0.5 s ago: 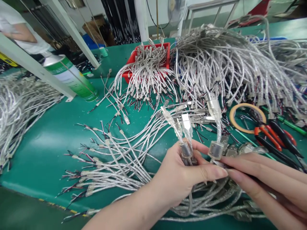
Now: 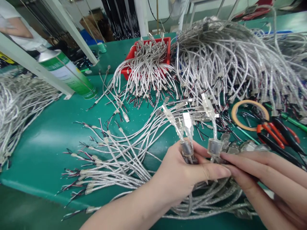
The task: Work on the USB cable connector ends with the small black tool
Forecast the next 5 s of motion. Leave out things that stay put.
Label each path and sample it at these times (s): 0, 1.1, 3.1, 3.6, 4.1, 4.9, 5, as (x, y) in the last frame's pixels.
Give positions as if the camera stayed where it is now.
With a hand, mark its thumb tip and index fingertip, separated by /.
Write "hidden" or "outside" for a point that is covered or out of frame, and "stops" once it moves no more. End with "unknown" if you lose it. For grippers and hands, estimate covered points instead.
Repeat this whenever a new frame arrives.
bunch of silver USB cables: (194, 149) (202, 149) (225, 168) (203, 153) (198, 144) stops
slim black metal blade tool: hidden hidden outside (275, 156) (254, 171) (249, 172) (249, 172)
left hand: (252, 183)/(210, 160) (225, 157)/(219, 164) (285, 200)/(251, 192) (242, 171)/(232, 161) (224, 155)/(218, 153) (233, 162)/(220, 152) (231, 160)/(219, 151)

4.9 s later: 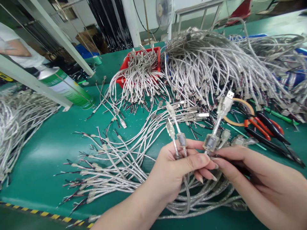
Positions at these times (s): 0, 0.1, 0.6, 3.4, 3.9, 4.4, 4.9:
bunch of silver USB cables: (188, 144) (188, 144) (187, 142) (187, 142) (189, 142) (187, 143) (196, 156)
slim black metal blade tool: (233, 164) (231, 164) (229, 164) (260, 119) (276, 135) stops
black-handled cutting pliers: (263, 129) (263, 129) (263, 129) (263, 129) (271, 119) (253, 133) (225, 155)
left hand: (214, 155)/(206, 148) (212, 153)/(205, 147) (221, 163)/(203, 147) (209, 150)/(204, 147) (214, 154)/(205, 148) (217, 158)/(202, 149) (235, 169)/(220, 161)
right hand: (213, 163)/(210, 159) (213, 161)/(210, 157) (216, 165)/(212, 158) (252, 117)/(254, 112) (258, 120)/(260, 119) unknown

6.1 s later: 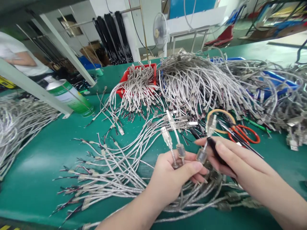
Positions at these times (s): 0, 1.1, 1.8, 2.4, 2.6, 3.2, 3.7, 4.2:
bunch of silver USB cables: (185, 155) (189, 157) (185, 158) (201, 169) stops
black-handled cutting pliers: (211, 146) hidden (201, 152) (221, 154) (221, 148) stops
left hand: (207, 164)/(200, 163) (211, 168)/(210, 164) (215, 172)/(200, 164) (217, 178)/(214, 188) (224, 179)/(211, 172) (224, 177)/(211, 174) (217, 169)/(203, 171) (224, 178)/(205, 170)

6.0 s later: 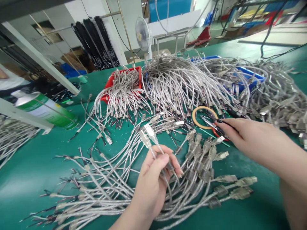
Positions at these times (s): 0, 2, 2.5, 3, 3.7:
bunch of silver USB cables: (164, 163) (176, 166) (165, 161) (165, 160) (173, 162)
left hand: (168, 153)/(170, 157) (191, 164)/(181, 168) (171, 150)/(175, 156) (172, 149)/(174, 153) (188, 163)/(174, 160)
right hand: (218, 124)/(220, 130) (187, 148)/(192, 158) unknown

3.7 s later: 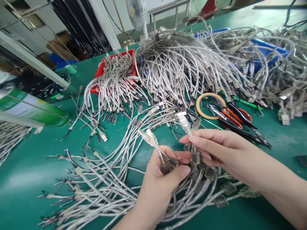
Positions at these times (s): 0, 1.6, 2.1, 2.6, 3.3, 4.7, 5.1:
bunch of silver USB cables: (174, 163) (173, 158) (170, 158) (173, 163) (177, 163) (174, 165) (175, 165)
left hand: (192, 165)/(174, 160) (186, 157)/(171, 156) (183, 155)/(170, 156) (191, 168)/(170, 159) (188, 161)/(170, 159) (194, 172)/(169, 159) (194, 168)/(172, 161)

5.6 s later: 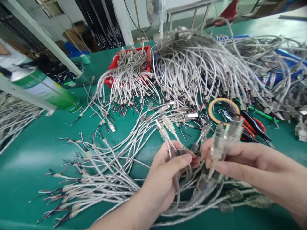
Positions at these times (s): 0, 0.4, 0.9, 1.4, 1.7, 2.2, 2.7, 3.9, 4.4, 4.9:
bunch of silver USB cables: (189, 160) (192, 168) (196, 170) (197, 168) (202, 170) (199, 166) (207, 173) (203, 168) (197, 157) (200, 160)
left hand: (196, 155)/(184, 152) (222, 176)/(201, 160) (230, 188)/(205, 166) (212, 171)/(206, 164) (213, 171)/(193, 165) (212, 168)/(194, 162) (228, 180)/(203, 169) (226, 183)/(201, 165) (201, 157)/(199, 159) (210, 168)/(200, 164)

